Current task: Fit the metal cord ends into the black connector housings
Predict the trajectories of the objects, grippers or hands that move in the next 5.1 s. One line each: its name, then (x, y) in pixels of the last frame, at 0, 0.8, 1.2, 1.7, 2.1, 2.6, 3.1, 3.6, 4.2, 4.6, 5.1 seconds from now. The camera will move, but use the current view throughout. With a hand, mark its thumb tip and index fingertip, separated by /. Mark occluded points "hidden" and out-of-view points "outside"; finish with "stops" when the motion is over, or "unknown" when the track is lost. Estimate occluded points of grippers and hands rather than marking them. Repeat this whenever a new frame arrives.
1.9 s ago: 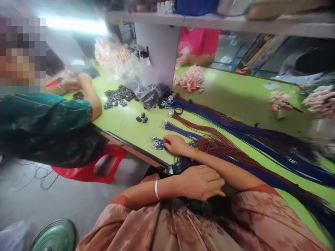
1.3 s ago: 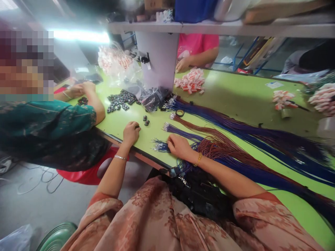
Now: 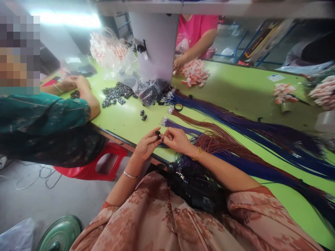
black connector housing: (158, 134) (160, 138) (159, 135) (161, 132) (163, 133) (163, 133) (165, 134) (166, 134) stops
purple cord with metal end: hidden hidden (172, 123) (167, 125) (167, 134) (168, 135) (168, 134) hidden hidden hidden hidden
brown cord with metal end: hidden hidden hidden hidden hidden hidden hidden (178, 113) (177, 112) (181, 110) (185, 103)
left hand: (158, 137)/(160, 129) (162, 139)/(161, 132) (160, 136)/(160, 130) (162, 133)/(162, 129) (163, 134)/(163, 129) (164, 135)/(163, 130) (167, 135)/(164, 131) stops
right hand: (164, 138)/(168, 140) (163, 141)/(164, 143) (177, 124)/(176, 125) (169, 127)/(169, 128) (169, 135)/(172, 138) (169, 135)/(173, 139) (169, 137)/(169, 138) (182, 116)/(183, 115) (182, 112)/(182, 113) (185, 109)/(185, 109) (189, 108)/(188, 108)

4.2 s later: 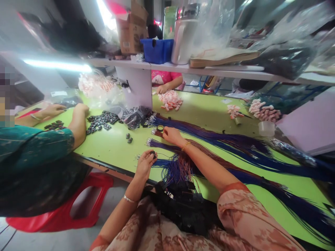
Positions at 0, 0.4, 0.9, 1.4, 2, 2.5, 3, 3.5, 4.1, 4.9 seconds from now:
black connector housing: (130, 141) (130, 141) (130, 141) (130, 141) (130, 141) (130, 141) (130, 141) (130, 141) (130, 141) (126, 150)
brown cord with metal end: (160, 133) (163, 131) (166, 125) (154, 133) (157, 154) (158, 155) (157, 155) (159, 155) hidden hidden
left hand: (154, 154)/(152, 151) (154, 154)/(152, 151) (154, 154)/(152, 151) (154, 155)/(153, 152) (154, 155)/(153, 152) (157, 157)/(155, 153) (157, 157)/(155, 154) (158, 158)/(157, 154) (175, 170)/(176, 166) (130, 150)/(128, 150)
right hand: (165, 133)/(165, 133) (167, 130)/(167, 129) (170, 129)/(169, 128) (157, 137)/(157, 138) (159, 154)/(162, 158) (159, 155)/(161, 158) (159, 155)/(161, 159) (160, 155)/(162, 158) (154, 162)/(154, 163) (155, 157)/(154, 158)

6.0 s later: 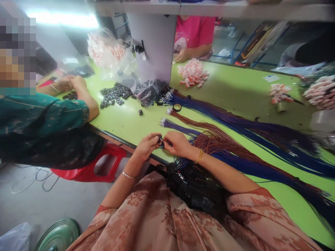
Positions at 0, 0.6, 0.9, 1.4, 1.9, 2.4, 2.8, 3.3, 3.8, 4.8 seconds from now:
black connector housing: (160, 139) (161, 141) (160, 136) (162, 135) (162, 134) (163, 134) (164, 134) (163, 134) (165, 136) (167, 134)
purple cord with metal end: hidden hidden (170, 123) (171, 120) (167, 134) (167, 135) (167, 135) (167, 135) (167, 136) hidden
left hand: (160, 138)/(160, 136) (164, 139)/(160, 138) (162, 135)/(160, 133) (164, 135)/(162, 132) (163, 135)/(162, 132) (164, 135)/(163, 132) (165, 135)/(163, 132) (164, 135)/(162, 132) (166, 137)/(164, 133) (169, 134)/(166, 132)
right hand: (166, 143)/(165, 144) (165, 143)/(165, 144) (173, 126)/(173, 125) (175, 120)/(175, 122) (169, 134)/(171, 136) (170, 137)/(173, 140) (169, 137)/(173, 140) (168, 137)/(172, 140) (168, 138)/(171, 141) (182, 115)/(181, 117)

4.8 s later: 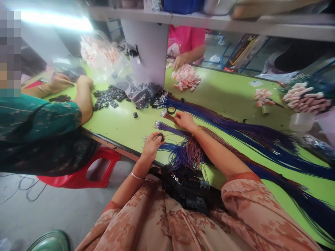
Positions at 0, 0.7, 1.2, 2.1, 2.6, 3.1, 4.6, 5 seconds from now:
black connector housing: (135, 115) (135, 115) (135, 115) (135, 115) (135, 115) (132, 115) (160, 141) (160, 143)
brown cord with metal end: (171, 118) (161, 121) (165, 137) (166, 138) hidden hidden hidden hidden
left hand: (163, 136)/(161, 134) (162, 137)/(160, 135) (161, 137)/(160, 134) (166, 139)/(163, 136) (208, 182)/(208, 176) (134, 121)/(138, 122) (161, 139)/(159, 139) (162, 139)/(158, 140)
right hand: (176, 118)/(175, 120) (162, 121)/(163, 123) (167, 139)/(169, 139) (169, 137)/(168, 139) (159, 144)/(160, 145) (161, 141)/(161, 141) (164, 144)/(165, 146) (163, 143)/(164, 146)

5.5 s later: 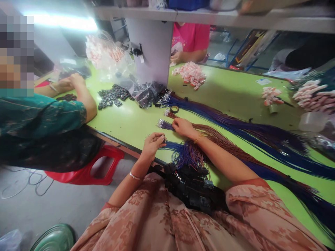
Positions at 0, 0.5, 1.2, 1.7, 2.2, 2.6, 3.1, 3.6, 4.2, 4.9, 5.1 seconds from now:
purple cord with metal end: (170, 126) (164, 124) (166, 137) (166, 138) (168, 137) hidden hidden hidden hidden hidden hidden
brown cord with metal end: hidden hidden hidden hidden hidden (176, 118) (177, 117) (167, 129) (167, 137) (170, 138) hidden
left hand: (166, 136)/(164, 136) (165, 135)/(163, 134) (163, 135)/(163, 134) (167, 136)/(164, 135) (167, 135)/(164, 136) (166, 135)/(164, 135) (166, 135)/(164, 135) (165, 135)/(163, 135) (165, 135)/(164, 134) (170, 138)/(168, 137) (197, 161)/(200, 159)
right hand: (174, 125)/(173, 127) (166, 123)/(167, 125) (168, 138)/(171, 142) (168, 139)/(170, 142) (169, 134)/(169, 137) (180, 117)/(180, 118) (180, 115)/(181, 116) (170, 130)/(171, 133) (170, 137)/(172, 139) (172, 137)/(173, 140) (167, 140)/(171, 139)

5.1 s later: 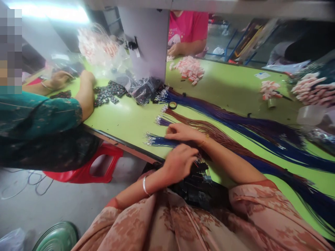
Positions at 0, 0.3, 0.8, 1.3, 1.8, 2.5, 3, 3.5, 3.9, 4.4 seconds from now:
black connector housing: hidden hidden hidden hidden hidden hidden (127, 120) (132, 125) (137, 137) (149, 138)
bunch of black connector housings: (109, 93) (109, 93) (113, 91) (118, 97) (141, 116) (138, 114) stops
blue cord with metal end: hidden hidden hidden hidden hidden hidden hidden (160, 137) (154, 132) (154, 138)
left hand: (196, 158)/(198, 155) (198, 168)/(199, 162) (117, 95)/(107, 90) (125, 98)/(121, 96) (144, 110)/(139, 104) (122, 110)/(120, 104) (127, 120)/(128, 116) (134, 128)/(134, 126) (138, 137)/(137, 137) (148, 134)/(150, 134)
right hand: (166, 137)/(170, 136) (160, 146)/(161, 140) (159, 146)/(162, 140) (159, 146)/(162, 141) (159, 145)/(162, 140) (161, 144)/(162, 140) (163, 142)/(164, 142) (164, 137)/(164, 138) (156, 131)/(158, 132) (158, 138)/(160, 141)

